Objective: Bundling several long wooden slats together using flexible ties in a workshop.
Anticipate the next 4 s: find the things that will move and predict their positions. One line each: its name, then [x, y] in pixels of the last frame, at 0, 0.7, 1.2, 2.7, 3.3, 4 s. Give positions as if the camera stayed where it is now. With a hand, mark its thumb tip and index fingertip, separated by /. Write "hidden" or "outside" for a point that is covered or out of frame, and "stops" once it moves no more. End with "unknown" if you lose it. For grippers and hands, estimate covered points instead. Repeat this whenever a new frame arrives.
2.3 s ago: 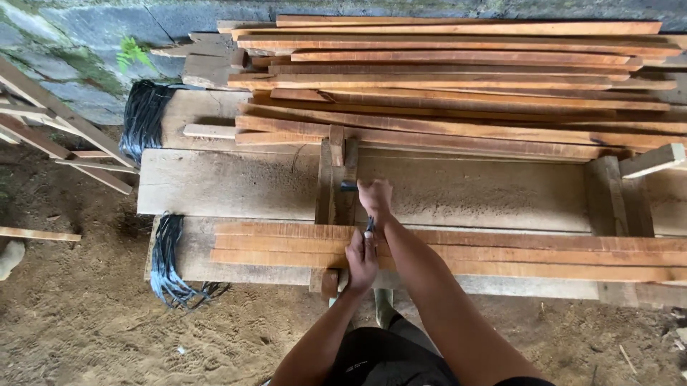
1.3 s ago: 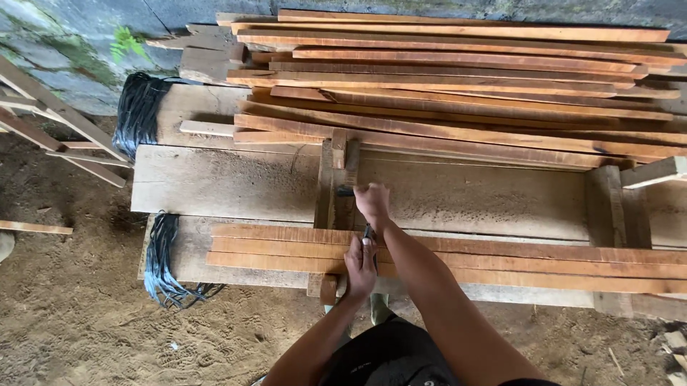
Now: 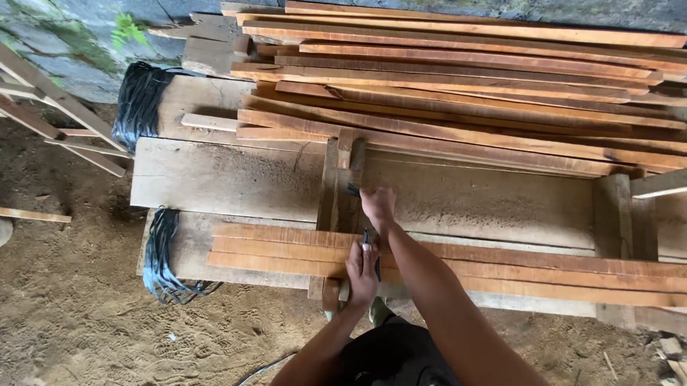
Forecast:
black plastic tie strip: [366, 236] [377, 222] [371, 247] stops
left hand: [363, 243]/[373, 252] [376, 238]/[380, 248] [363, 210]/[365, 214] [368, 245]/[370, 236] [378, 240]/[377, 232] [375, 242]/[372, 238]
right hand: [366, 191]/[367, 203] [378, 185]/[380, 197] [390, 234]/[397, 246] [385, 250]/[377, 243] [380, 212]/[379, 219] [385, 234]/[386, 224]

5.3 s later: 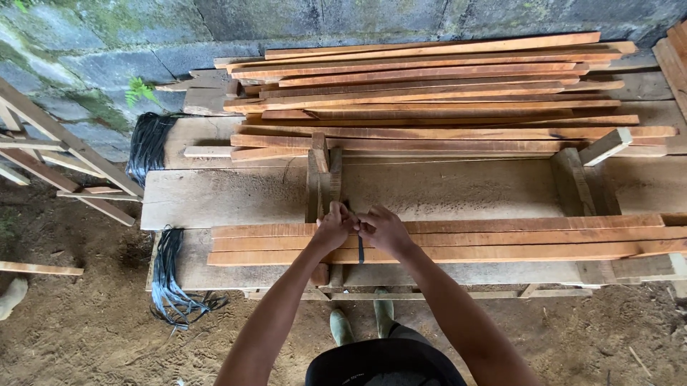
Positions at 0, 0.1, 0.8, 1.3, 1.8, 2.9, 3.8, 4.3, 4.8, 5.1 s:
black plastic tie strip: [360, 233] [360, 233] [357, 232] [357, 231] [358, 231] [359, 230] [357, 228] [360, 228] [354, 216] [358, 236]
left hand: [357, 218]/[346, 215] [356, 221]/[344, 214] [354, 225]/[344, 215] [353, 222]/[345, 215] [351, 222]/[350, 216] [357, 227]/[349, 228] [365, 221]/[352, 235] [364, 225]/[354, 238] [364, 227]/[362, 238] [356, 224]/[355, 223]
right hand: [361, 222]/[358, 217] [361, 223]/[358, 218] [361, 227]/[354, 219] [355, 222]/[357, 224] [361, 212]/[356, 223] [361, 220]/[366, 218] [363, 210]/[366, 212] [350, 195]/[363, 200] [350, 198]/[352, 199] [356, 200]/[364, 193]

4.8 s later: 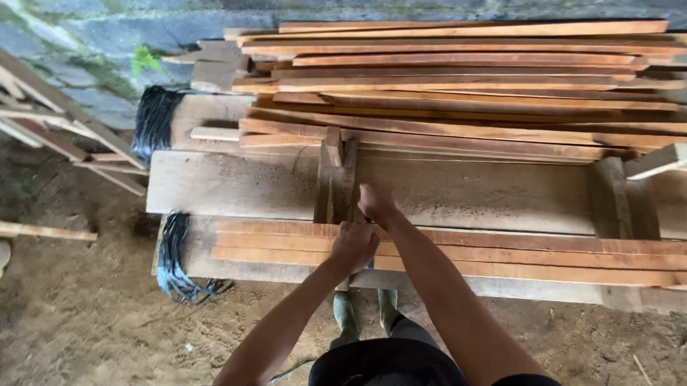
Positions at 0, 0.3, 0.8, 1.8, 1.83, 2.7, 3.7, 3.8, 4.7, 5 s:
bundle of long wooden slats: [459, 253] [460, 254] [466, 250] [469, 239] [471, 237] [469, 237] [450, 228] [449, 229] [460, 227] [462, 226]
black plastic tie strip: [369, 222] [372, 241] [382, 242] stops
black plastic tie strip: hidden hidden hidden hidden hidden hidden hidden hidden [172, 241] [174, 260]
left hand: [379, 234]/[376, 245] [372, 231]/[370, 229] [340, 223]/[330, 223] [336, 234]/[327, 209] [336, 235]/[328, 210] [273, 257]/[272, 219] [219, 237]/[214, 230] [216, 237]/[213, 231] [186, 243]/[190, 237] [187, 252]/[190, 248]
right hand: [365, 199]/[367, 200] [371, 200]/[380, 193] [387, 220]/[391, 220] [384, 224]/[399, 217] [385, 223]/[404, 212] [317, 239]/[331, 220] [312, 238]/[328, 222] [311, 239]/[327, 223] stops

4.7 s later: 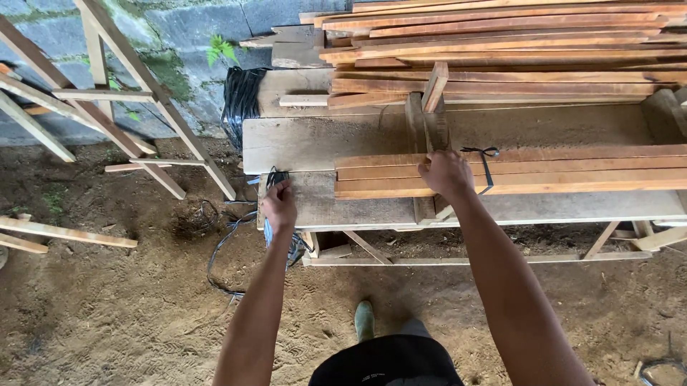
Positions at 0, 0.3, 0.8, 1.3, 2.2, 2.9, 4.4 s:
bundle of long wooden slats: [526, 170] [528, 170] [552, 172] stops
black plastic tie strip: [277, 188] [293, 196] [389, 170] [486, 172] [586, 190] [642, 173] outside
left hand: [291, 189]/[293, 184] [304, 188]/[308, 184] [386, 179]/[386, 174] [460, 180]/[460, 164] [525, 166]/[531, 168] [585, 161]/[581, 152] [669, 65]/[664, 60]
right hand: [421, 168]/[429, 161] [421, 167]/[429, 161] [421, 165]/[415, 165] [484, 181]/[474, 196] [647, 219]/[635, 225] outside outside

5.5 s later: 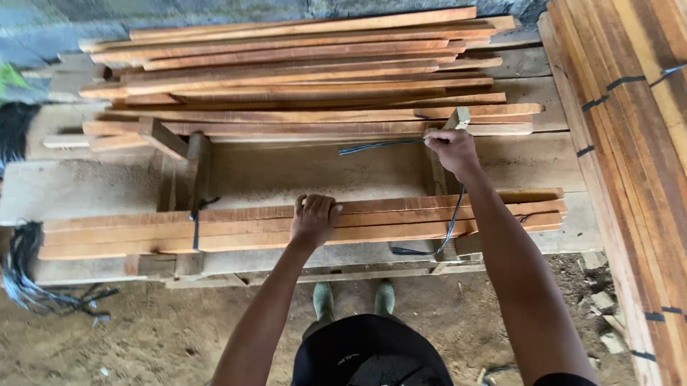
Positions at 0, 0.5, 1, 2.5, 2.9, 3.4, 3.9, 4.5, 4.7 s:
black plastic tie strip: [432, 139] [429, 163] [416, 173] [400, 250] [427, 227] [431, 228] [434, 235] [434, 224] [433, 212]
left hand: [337, 205]/[332, 198] [361, 247]/[363, 228] [356, 265]/[352, 245] [403, 264]/[398, 261] [410, 267]/[409, 272] [436, 302]/[433, 302] [435, 294]/[430, 291] [424, 239]/[429, 238] [419, 209]/[430, 205]
right hand: [427, 141]/[425, 135] [425, 165]/[424, 161] [419, 174]/[413, 174] [424, 206]/[424, 198] [433, 260]/[431, 242] [434, 252]/[428, 235] [438, 250]/[431, 237] [438, 223]/[428, 224] [442, 199]/[432, 196]

